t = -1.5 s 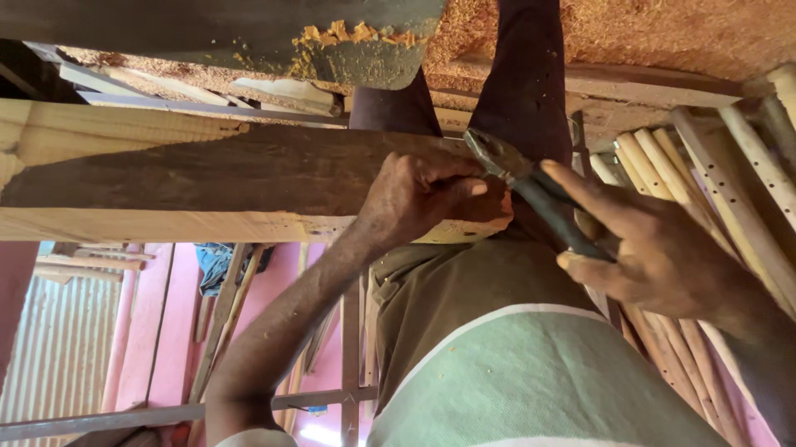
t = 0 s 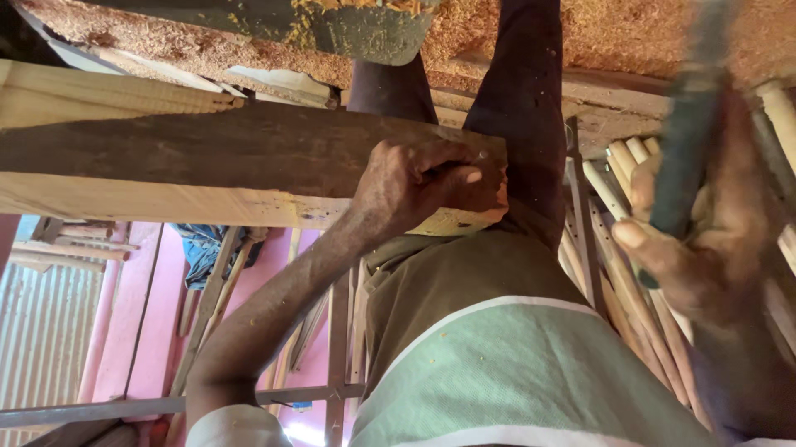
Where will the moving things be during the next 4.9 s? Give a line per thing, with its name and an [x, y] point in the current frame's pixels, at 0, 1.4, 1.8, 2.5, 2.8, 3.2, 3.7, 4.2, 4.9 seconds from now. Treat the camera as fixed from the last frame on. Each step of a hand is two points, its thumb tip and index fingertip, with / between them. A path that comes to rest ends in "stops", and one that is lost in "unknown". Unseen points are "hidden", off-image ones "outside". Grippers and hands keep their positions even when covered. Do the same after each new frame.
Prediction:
pliers with dark handles: [694, 118] [627, 128] [639, 126] [660, 116] [511, 161] [726, 78] [628, 133] [684, 118] [501, 178]
metal nail: hidden [460, 145] [466, 154] [457, 137] [453, 137] [448, 138] [441, 139] [454, 140] [437, 135]
left hand: [475, 176]/[470, 154] [465, 168]/[460, 144] [467, 171]/[463, 150] [463, 157]/[454, 133] [461, 160]/[456, 138] [461, 147]/[453, 128] [456, 164]/[453, 143] [457, 160]/[450, 135] [454, 174]/[448, 154]
right hand: [607, 231]/[647, 116] [588, 241]/[629, 105] [583, 236]/[626, 103] [603, 224]/[677, 76] [549, 237]/[565, 114] [646, 206]/[748, 36] [594, 223]/[639, 115] [627, 214]/[702, 82] [547, 227]/[566, 127]

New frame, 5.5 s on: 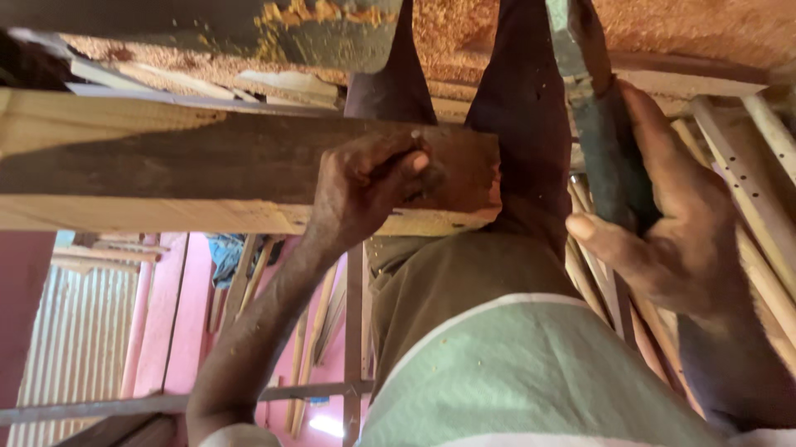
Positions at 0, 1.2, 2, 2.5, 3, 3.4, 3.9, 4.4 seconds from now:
pliers with dark handles: [601, 112] [570, 98] [657, 98] [664, 100] [673, 133] [556, 133] [458, 156] [557, 159]
metal nail: [417, 139] hidden [405, 153] [450, 135] [440, 142] [396, 105] [401, 108] [407, 110]
left hand: [423, 161]/[416, 138] [446, 207]/[446, 187] [425, 174]/[426, 158] [445, 151]/[443, 129] [433, 148]/[437, 129] [408, 118]/[414, 108] [411, 127]/[414, 110] [408, 120]/[405, 98]
right hand: [579, 214]/[633, 82] [564, 210]/[599, 94] [602, 203]/[654, 75] [609, 214]/[667, 60] [586, 231]/[670, 105] [531, 205]/[578, 119] [488, 220]/[502, 131] [526, 233]/[580, 121]

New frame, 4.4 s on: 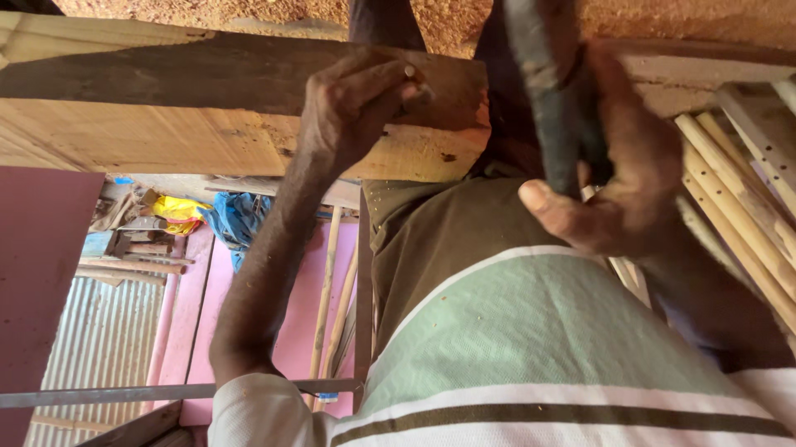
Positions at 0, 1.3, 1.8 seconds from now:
pliers with dark handles: [557, 93] [502, 77] [552, 101]
left hand: [412, 84]/[408, 63] [399, 113]/[406, 111] [280, 141]/[260, 135]
right hand: [532, 179]/[577, 46] [518, 148]/[528, 18] [514, 124]/[553, 84]

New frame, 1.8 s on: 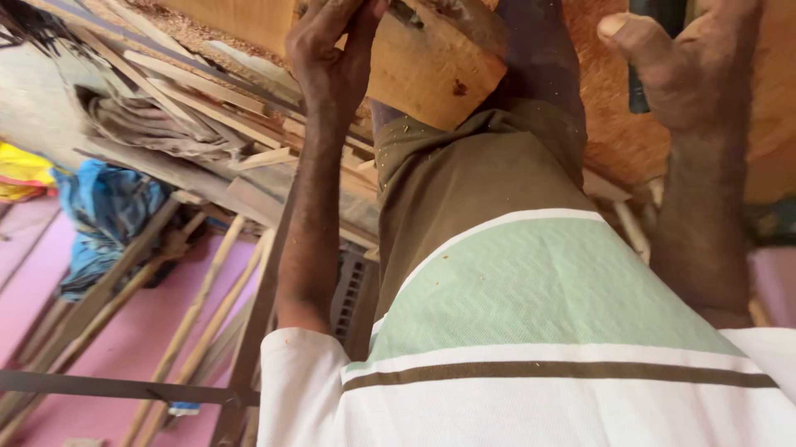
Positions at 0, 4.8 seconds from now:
pliers with dark handles: [653, 19] outside
left hand: [380, 0]/outside outside
right hand: [620, 31]/[651, 12] outside

